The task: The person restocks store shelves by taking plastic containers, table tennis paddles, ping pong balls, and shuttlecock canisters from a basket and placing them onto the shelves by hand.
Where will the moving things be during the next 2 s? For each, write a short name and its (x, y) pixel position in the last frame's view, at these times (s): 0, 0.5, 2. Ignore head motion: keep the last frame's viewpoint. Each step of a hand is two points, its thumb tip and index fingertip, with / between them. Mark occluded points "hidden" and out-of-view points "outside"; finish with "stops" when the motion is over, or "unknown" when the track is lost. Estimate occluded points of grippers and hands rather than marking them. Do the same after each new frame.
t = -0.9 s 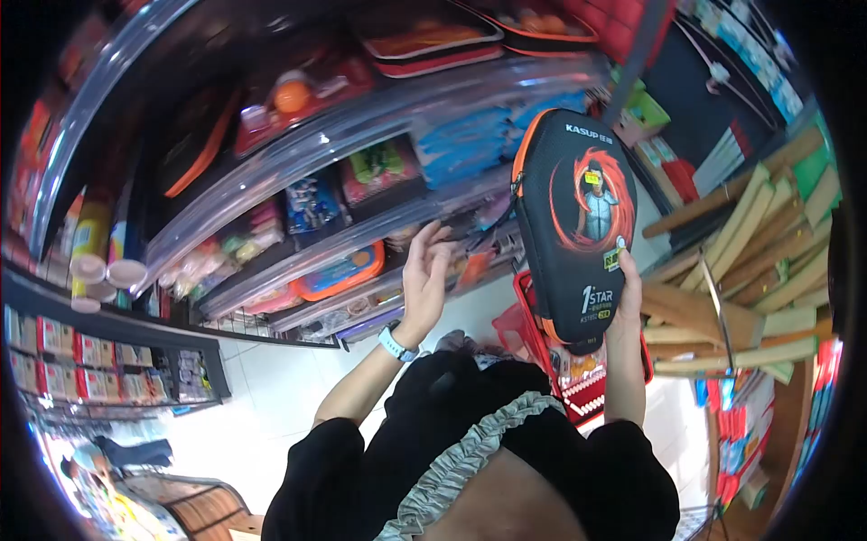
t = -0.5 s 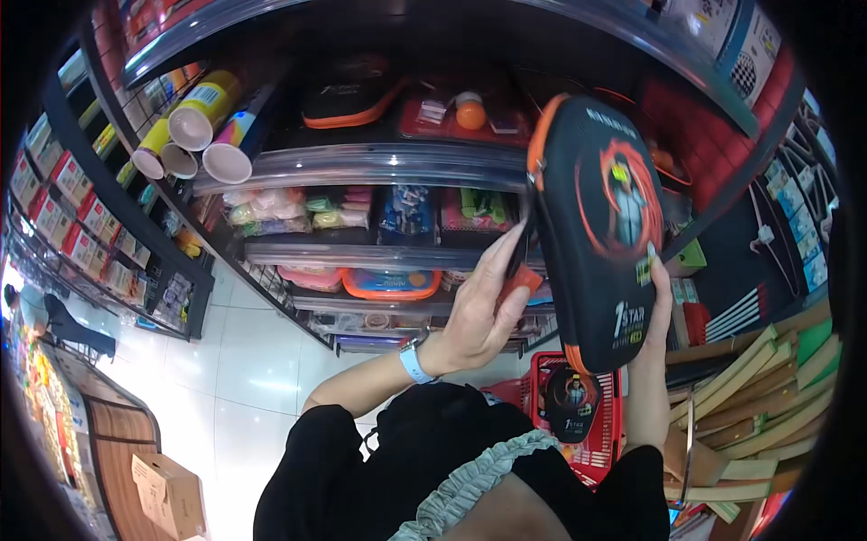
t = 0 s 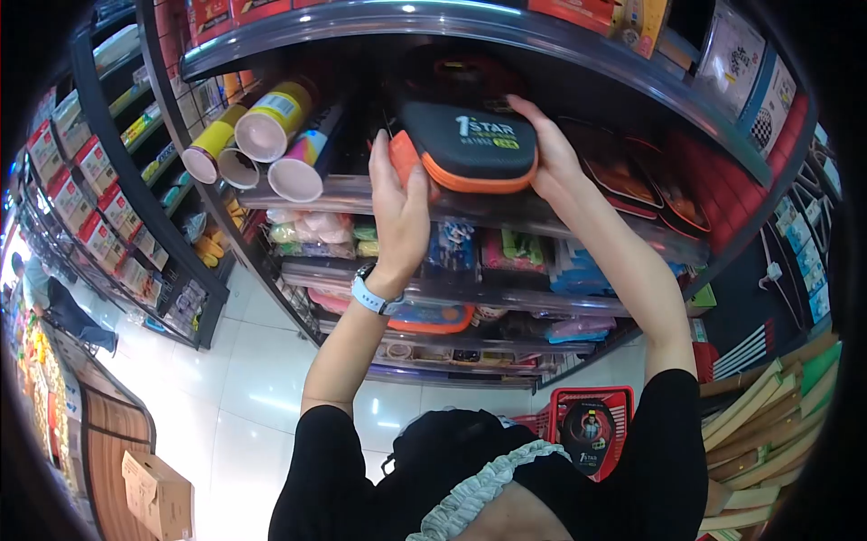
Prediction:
black paddle case with orange trim: (461, 122) (416, 102) (424, 97)
left hand: (416, 168)/(387, 137) (403, 150)/(372, 115) (414, 151)/(372, 121)
right hand: (515, 98)/(505, 105) (457, 78)/(462, 87) (469, 64)/(480, 76)

